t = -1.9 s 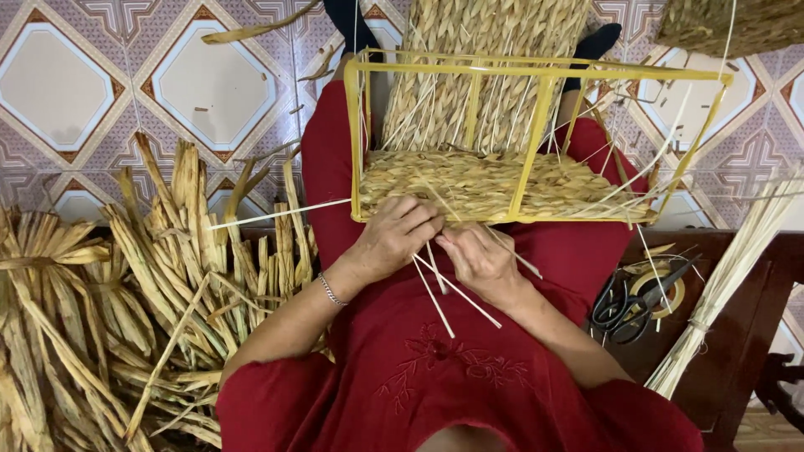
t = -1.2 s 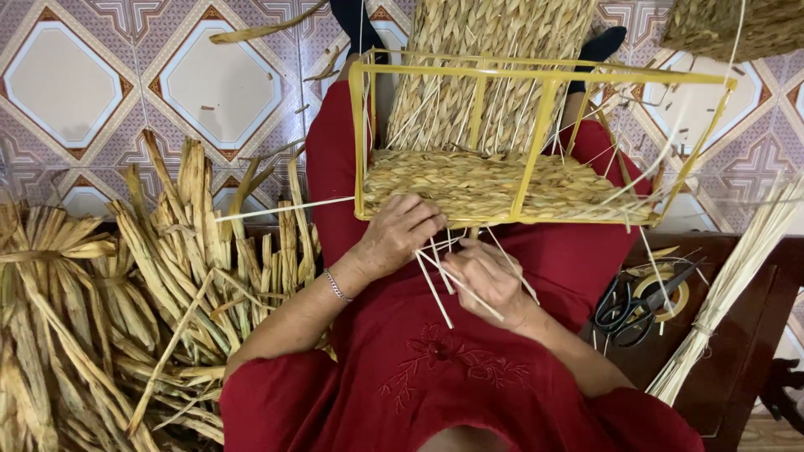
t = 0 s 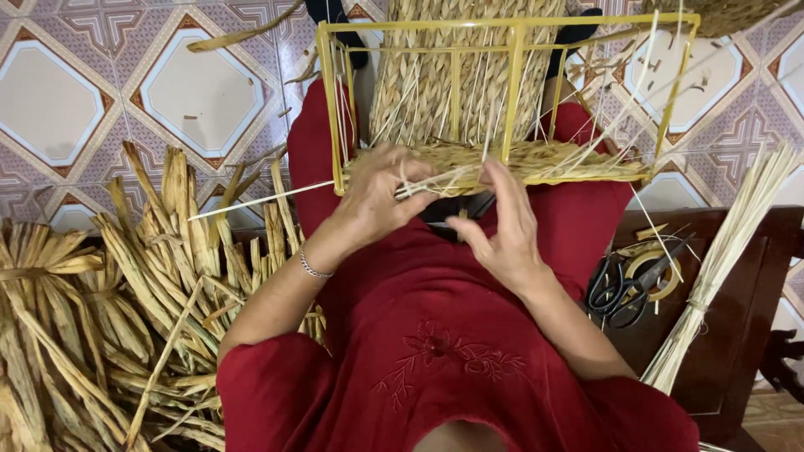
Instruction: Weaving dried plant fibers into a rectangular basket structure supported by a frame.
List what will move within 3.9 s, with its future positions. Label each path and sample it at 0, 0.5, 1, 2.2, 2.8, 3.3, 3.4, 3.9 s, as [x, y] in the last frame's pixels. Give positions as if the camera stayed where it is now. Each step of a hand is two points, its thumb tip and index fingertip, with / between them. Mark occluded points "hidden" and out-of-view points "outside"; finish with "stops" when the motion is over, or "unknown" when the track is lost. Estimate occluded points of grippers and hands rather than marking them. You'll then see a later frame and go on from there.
woven basket on yellow frame: [496, 119] [502, 118] [499, 116] [494, 108] [495, 106] [502, 99] [498, 97] [499, 92]
left hand: [434, 198]/[428, 175] [428, 194]/[424, 169] [447, 181]/[456, 152] [407, 193]/[396, 188] [391, 177]/[394, 165] [421, 165]/[425, 159] [421, 160]/[418, 157] [401, 126]/[403, 120]
right hand: [448, 217]/[489, 162] [433, 192]/[433, 147] [447, 186]/[440, 141] [425, 187]/[433, 188] [433, 176]/[441, 185] [438, 170]/[445, 181] [435, 172]/[444, 181] [466, 166]/[470, 144]

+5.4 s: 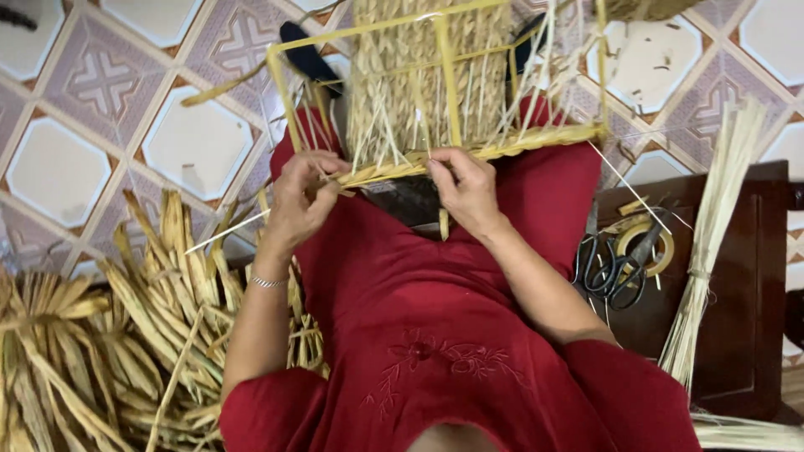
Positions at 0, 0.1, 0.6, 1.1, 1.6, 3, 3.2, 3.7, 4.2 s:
woven basket on yellow frame: [446, 107] [445, 105] [449, 100] [433, 89] [426, 101] [433, 92] [434, 87] [435, 91] [447, 92]
left hand: [339, 181]/[334, 164] [351, 188]/[344, 167] [359, 179]/[355, 168] [354, 183]/[349, 174] [359, 189]/[351, 166] [373, 173]/[370, 171] [377, 173]/[374, 169] [382, 154]/[377, 156] [370, 156]/[367, 156]
right hand: [432, 163]/[433, 152] [433, 160]/[434, 153] [415, 159]/[432, 145] [407, 137]/[409, 137] [410, 138]/[409, 122] [394, 163]/[391, 158] [394, 163]/[396, 161] stops

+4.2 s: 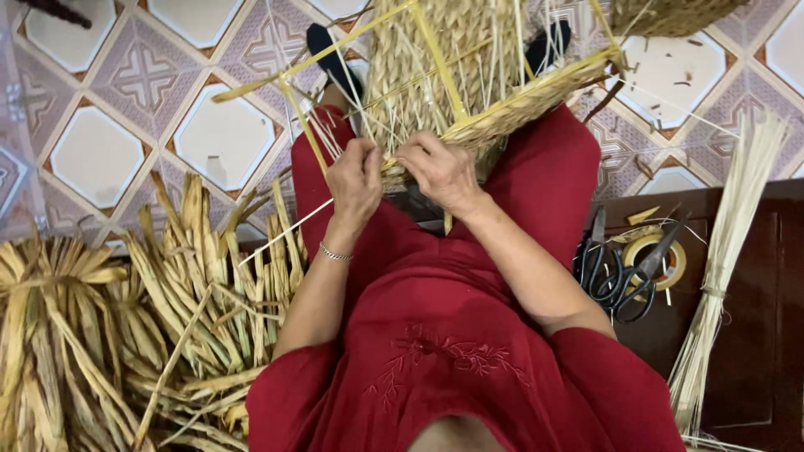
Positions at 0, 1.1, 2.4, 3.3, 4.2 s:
woven basket on yellow frame: [452, 90] [379, 116] [366, 114] stops
left hand: [376, 148]/[372, 147] [304, 228]/[302, 222] [243, 275]/[236, 278] [229, 285]/[227, 282] [192, 303]/[181, 304]
right hand: [400, 158]/[399, 153] [409, 152]/[399, 151] [413, 149]/[402, 141] [416, 148]/[405, 136] [415, 151]/[400, 132]

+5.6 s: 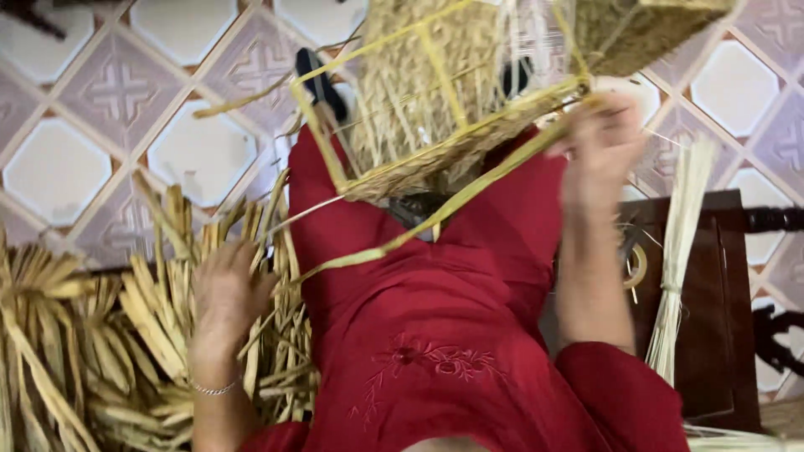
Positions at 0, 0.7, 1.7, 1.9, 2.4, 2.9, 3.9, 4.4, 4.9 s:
long dried plant stalk: [446, 211] [464, 219] [464, 226] [468, 221] [473, 137] [502, 183] [553, 221] [629, 240] [611, 274]
left hand: [278, 275]/[257, 245] [491, 205]/[494, 179] [502, 195]/[502, 182] [499, 184]/[500, 178] [327, 96]/[342, 99] [492, 187]/[495, 174] [531, 244]/[542, 245] [455, 253]/[463, 263] [469, 243]/[473, 250]
right hand: [582, 108]/[588, 104] [518, 190]/[521, 174] [518, 185]/[524, 181] [511, 179]/[513, 181] [619, 138]/[612, 137] [636, 139]/[624, 126] [671, 126]/[646, 148] [639, 168]/[629, 183] [587, 251]/[587, 257]

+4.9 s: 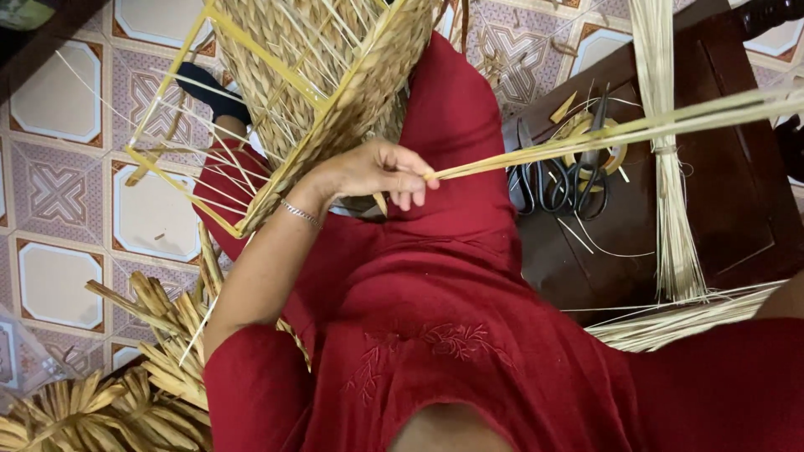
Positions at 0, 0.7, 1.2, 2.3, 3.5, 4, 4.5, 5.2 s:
long dried plant stalk: [603, 137] [558, 123] [556, 128] [598, 124] [585, 122] [587, 122] [589, 125] [532, 137]
split-off strip of dried stalk: hidden hidden hidden hidden hidden hidden [695, 128] [670, 168]
black scissors: [528, 176] [528, 176] [532, 175] [545, 205] [608, 194] [610, 188] stops
left hand: [423, 185]/[434, 188] [424, 147]/[446, 140] [427, 108]/[439, 108] [477, 157]/[474, 159] [452, 139]/[447, 127] [465, 145]/[459, 129] [441, 139]/[448, 124] [374, 168]/[383, 153]
right hand: [573, 115]/[576, 120] [590, 179]/[596, 175] [509, 199]/[526, 178] [513, 221]/[518, 186] [604, 213]/[613, 181] [503, 173]/[513, 156] [650, 160]/[648, 169] [415, 166]/[413, 161]

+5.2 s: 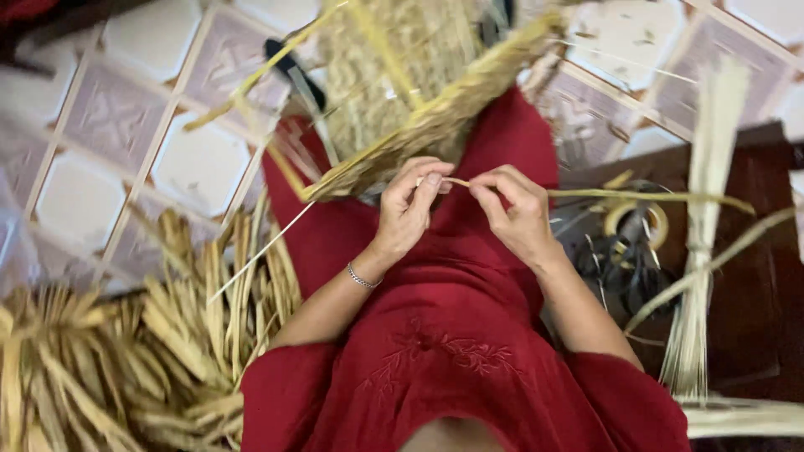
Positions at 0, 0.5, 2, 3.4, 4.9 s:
woven basket on yellow frame: [402, 100] [402, 100] [426, 68] [412, 72] [400, 80]
long dried plant stalk: [590, 193] [531, 193] [515, 193] [505, 198] [496, 194]
left hand: [436, 178]/[448, 168] [342, 203]/[346, 191] [344, 170]/[347, 172] [319, 160]/[312, 159] [331, 198]/[327, 197]
right hand: [474, 187]/[475, 182] [395, 200]/[397, 199] [366, 169]/[378, 178] [360, 193]/[351, 167] [369, 198]/[376, 195]

